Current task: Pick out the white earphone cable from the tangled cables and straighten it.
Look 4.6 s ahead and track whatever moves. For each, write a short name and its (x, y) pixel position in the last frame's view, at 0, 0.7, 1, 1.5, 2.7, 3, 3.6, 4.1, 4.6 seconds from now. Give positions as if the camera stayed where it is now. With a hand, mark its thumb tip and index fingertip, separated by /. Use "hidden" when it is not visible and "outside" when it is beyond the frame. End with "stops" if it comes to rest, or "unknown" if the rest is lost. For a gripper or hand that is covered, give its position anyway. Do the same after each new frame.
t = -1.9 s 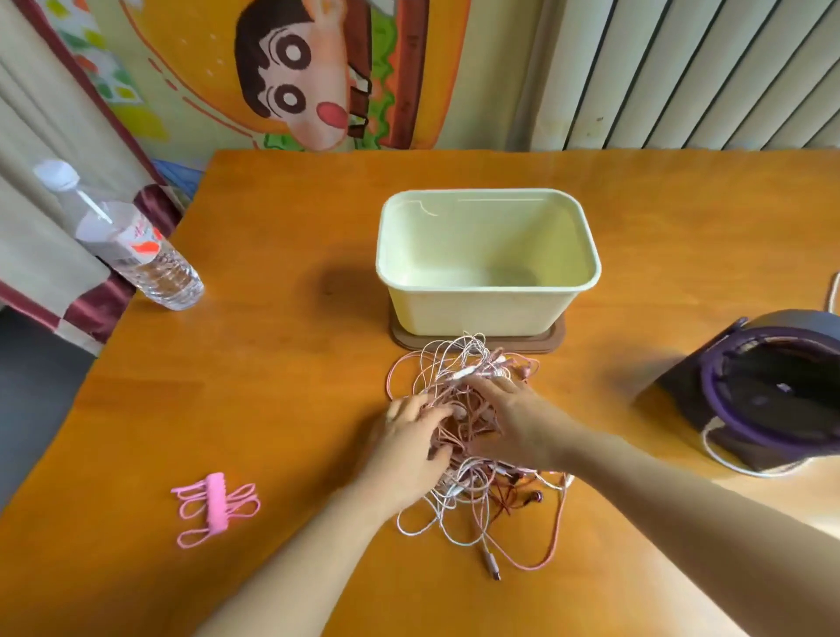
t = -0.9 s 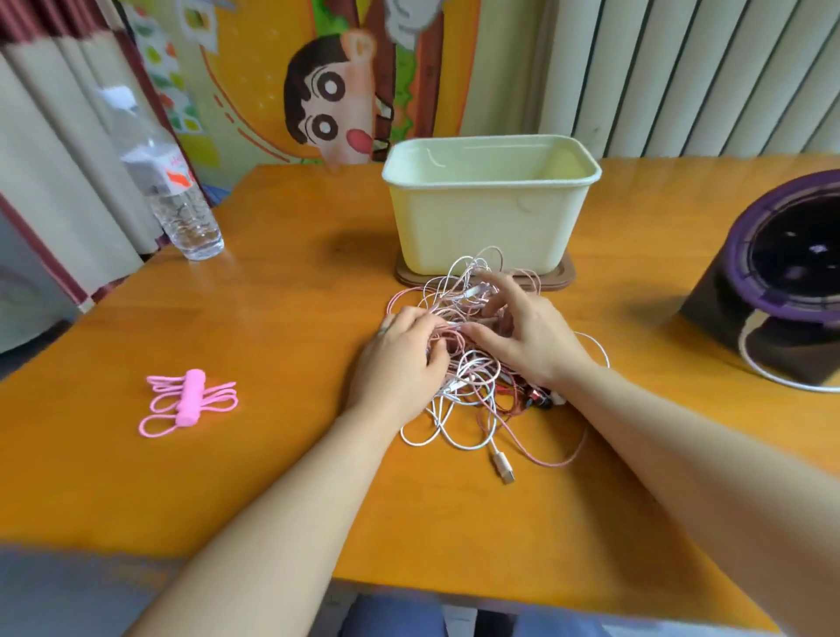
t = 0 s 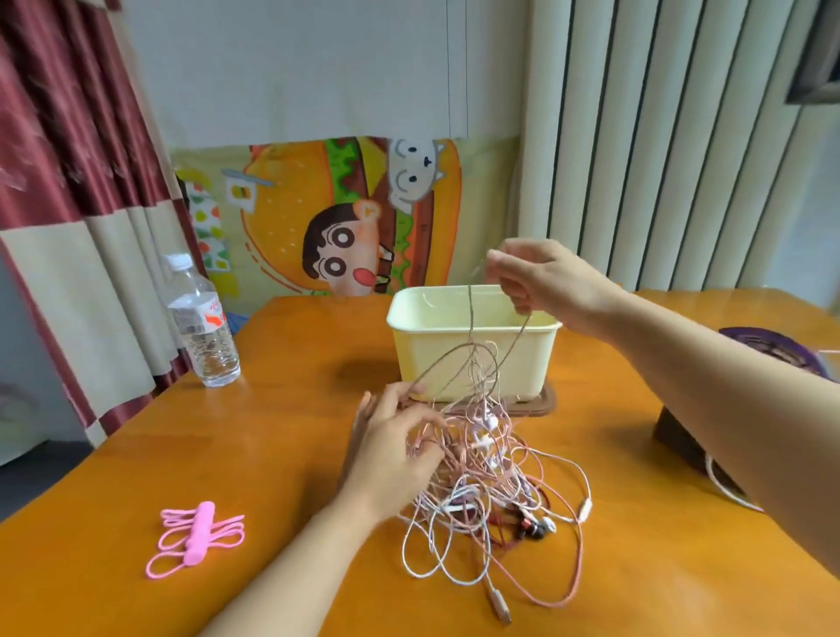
white earphone cable: (472, 309) (484, 140) (487, 145) outside (497, 317) (469, 376) (431, 346) (424, 345) (441, 299)
tangle of pink, red and white cables: (483, 479) (442, 347) (422, 337) (485, 289) (440, 482) (437, 486) (461, 448) (455, 456) (457, 433)
left hand: (438, 442)/(450, 430) (424, 158)/(428, 171) (409, 150)/(414, 160) outside/(409, 29) (421, 425)/(417, 390) (384, 484)/(388, 467) (424, 301)/(433, 300) (428, 306)/(431, 283) (437, 243)/(437, 231)
right hand: (484, 254)/(496, 285) (531, 131)/(515, 134) (566, 128)/(540, 150) (512, 68)/(524, 112) (530, 283)/(509, 295) (522, 408)/(526, 392) (436, 366)/(443, 393) (508, 313)/(502, 327) (456, 303)/(462, 322)

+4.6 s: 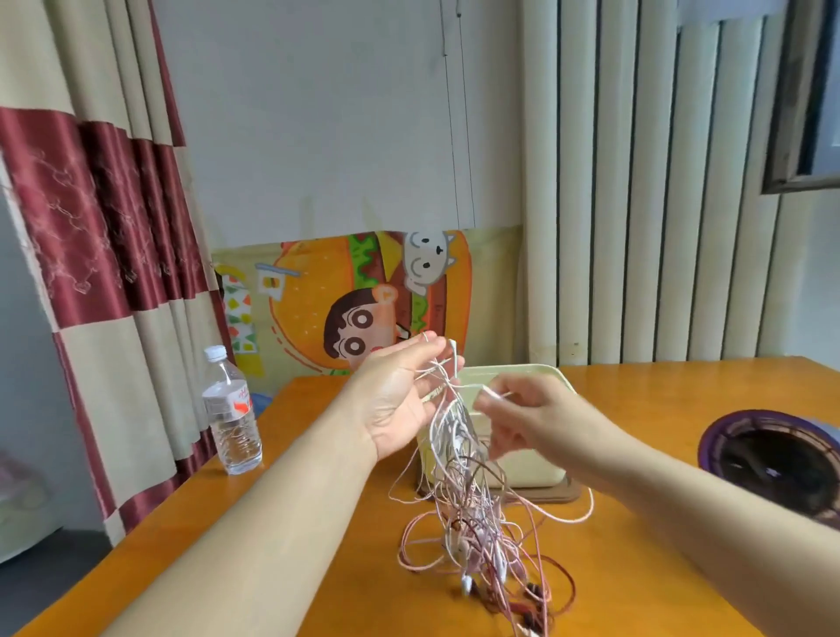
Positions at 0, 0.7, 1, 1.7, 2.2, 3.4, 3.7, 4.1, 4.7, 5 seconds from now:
white earphone cable: (457, 394) (489, 189) (478, 257) (473, 210) (470, 259) (464, 258) (450, 227) (466, 289) (464, 311) (454, 303)
tangle of pink, red and white cables: (479, 532) (477, 489) (477, 489) (507, 412) (467, 454) (488, 465) (509, 431) (522, 438) (514, 439) (514, 439)
left hand: (451, 343)/(450, 331) (408, 252)/(436, 255) (351, 261)/(369, 250) (497, 226)/(496, 228) (461, 230)/(458, 200) (372, 267)/(380, 264) (345, 243)/(398, 269) (410, 266)/(439, 304) (386, 317)/(402, 321) (358, 332)/(395, 347)
right hand: (471, 397)/(478, 416) (485, 174)/(471, 180) (543, 250)/(537, 281) (488, 91)/(459, 131) (495, 179)/(491, 217) (558, 246)/(513, 276) (536, 189)/(502, 237) (471, 155)/(486, 198) (534, 302)/(522, 311) (525, 282)/(517, 307)

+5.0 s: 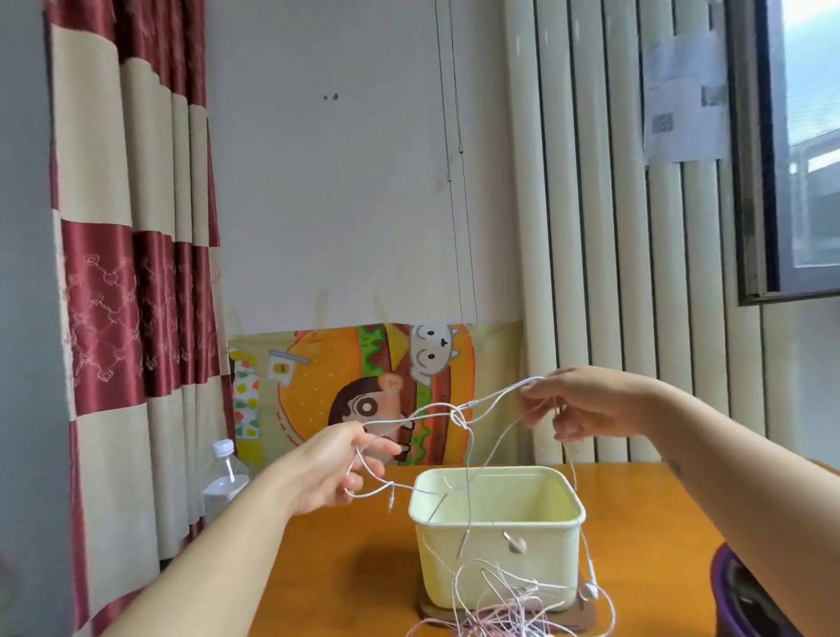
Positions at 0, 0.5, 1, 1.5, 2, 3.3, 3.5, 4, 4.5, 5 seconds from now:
white earphone cable: (457, 414) (470, 435) (442, 406) (411, 406) (414, 406) (409, 358) (412, 371) (399, 389) (411, 487) (391, 482)
tangle of pink, red and white cables: (505, 612) (505, 612) (505, 612) (505, 612) (505, 612) (505, 612) (505, 612) (505, 612) (507, 602) (532, 602)
left hand: (366, 439)/(400, 454) (477, 434)/(488, 431) (428, 392)/(442, 391) (393, 312)/(402, 313) (355, 361)/(366, 367) (331, 315)/(403, 312) (338, 315)/(409, 310) (349, 337)/(414, 342) (439, 409)/(464, 470) (412, 381)/(451, 424)
right hand: (522, 397)/(515, 421) (478, 399)/(482, 417) (495, 389)/(492, 407) (502, 331)/(504, 355) (565, 325)/(506, 358) (491, 407)/(467, 477) (478, 423)/(472, 485) (511, 394)/(477, 391) (491, 372)/(484, 362) (474, 449)/(486, 446)

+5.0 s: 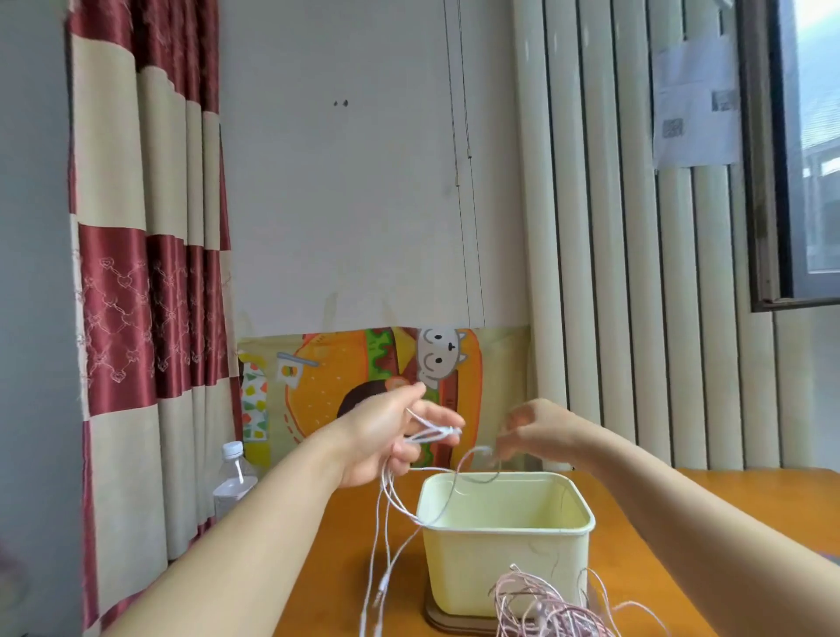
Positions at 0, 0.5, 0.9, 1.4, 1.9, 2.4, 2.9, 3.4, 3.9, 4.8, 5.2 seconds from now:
white earphone cable: (400, 486) (384, 439) (362, 604) outside (442, 546) (449, 449) (432, 435) (451, 459) (436, 443) (425, 501) (461, 501)
tangle of pink, red and white cables: (545, 609) (520, 618) outside outside outside stops
left hand: (422, 385)/(460, 429) (373, 335)/(420, 357) (408, 477)/(414, 529) (415, 574)/(421, 607) (455, 454)/(481, 478) (440, 402)/(460, 371) (411, 384)/(411, 345) (432, 438)/(449, 429) (399, 416)/(406, 420) (351, 477)/(360, 474) (370, 507)/(382, 523)
right hand: (483, 454)/(495, 451) (535, 526)/(547, 519) outside/(448, 620) outside (520, 551)/(511, 518) (452, 385)/(450, 367) (464, 364)/(446, 373) (469, 371)/(454, 386) (496, 367)/(487, 375) (537, 348)/(512, 353) (503, 318)/(482, 334)

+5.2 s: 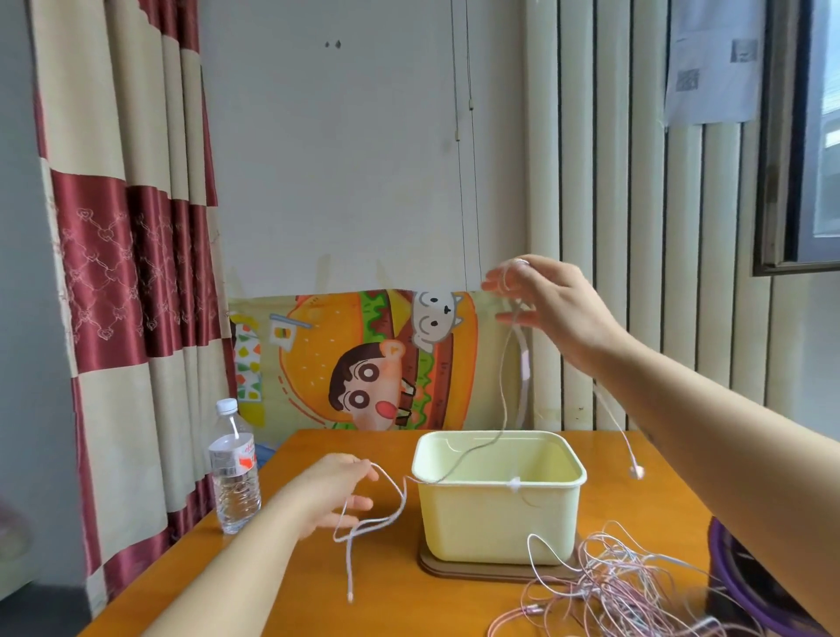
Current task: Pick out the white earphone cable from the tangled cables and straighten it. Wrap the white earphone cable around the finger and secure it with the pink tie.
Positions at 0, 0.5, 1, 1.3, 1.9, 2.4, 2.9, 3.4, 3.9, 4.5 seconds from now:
white earphone cable: (459, 453) (446, 477) (409, 372) (398, 386) (345, 480) (368, 404) (377, 410) (305, 517) (230, 604) (233, 593)
left hand: (367, 460)/(379, 475) (441, 370)/(461, 369) (325, 388)/(339, 390) (307, 385)/(295, 396) (344, 371)/(358, 399) (291, 376)/(306, 399) (309, 447)/(298, 472) (205, 437)/(207, 454) (190, 500)/(191, 523) (235, 516)/(262, 509)
right hand: (508, 268)/(485, 285) (411, 381)/(411, 398) (470, 354)/(475, 369) (487, 374)/(484, 385) (340, 429)/(347, 434) (403, 424)/(406, 434) (455, 347)/(452, 366) (355, 488)/(360, 489) (184, 553)/(175, 559) (236, 610)/(260, 632)

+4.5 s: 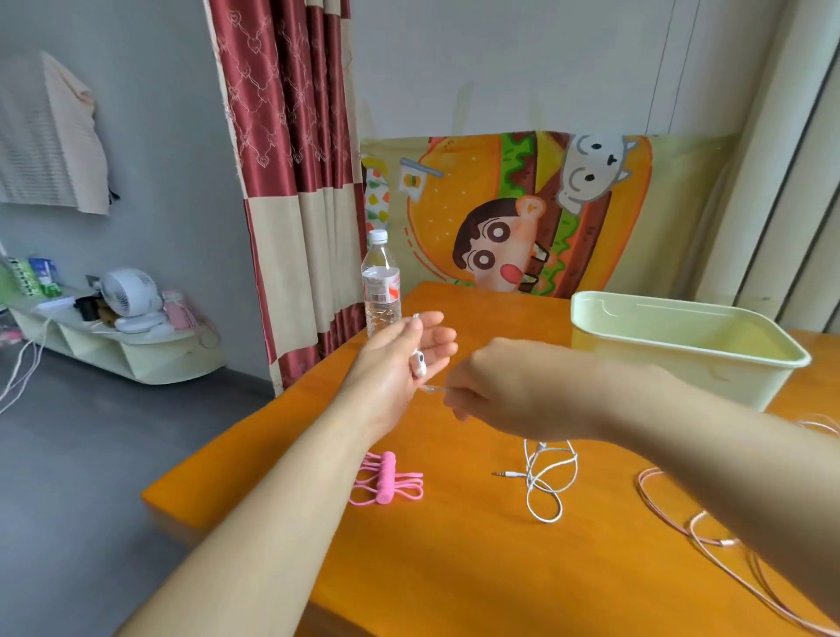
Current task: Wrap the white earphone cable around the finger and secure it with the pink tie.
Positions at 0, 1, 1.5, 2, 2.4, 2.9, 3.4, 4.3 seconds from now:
white earphone cable: (427, 381) (547, 357) (513, 335) (530, 341) (559, 363) (574, 341) (511, 313) (550, 334)
left hand: (420, 319)/(446, 318) (545, 340)/(576, 358) (492, 272)/(531, 258) (520, 293)/(549, 289) (575, 330)/(594, 361) (580, 298)/(607, 316) (496, 268)/(532, 262) (537, 299)/(575, 305)
right hand: (439, 392)/(456, 415) (541, 242)/(551, 293) (517, 351)/(522, 396) (566, 368)/(584, 396) (583, 323)/(583, 328) (581, 293)/(610, 329) (548, 377)/(561, 399) (579, 353)/(585, 381)

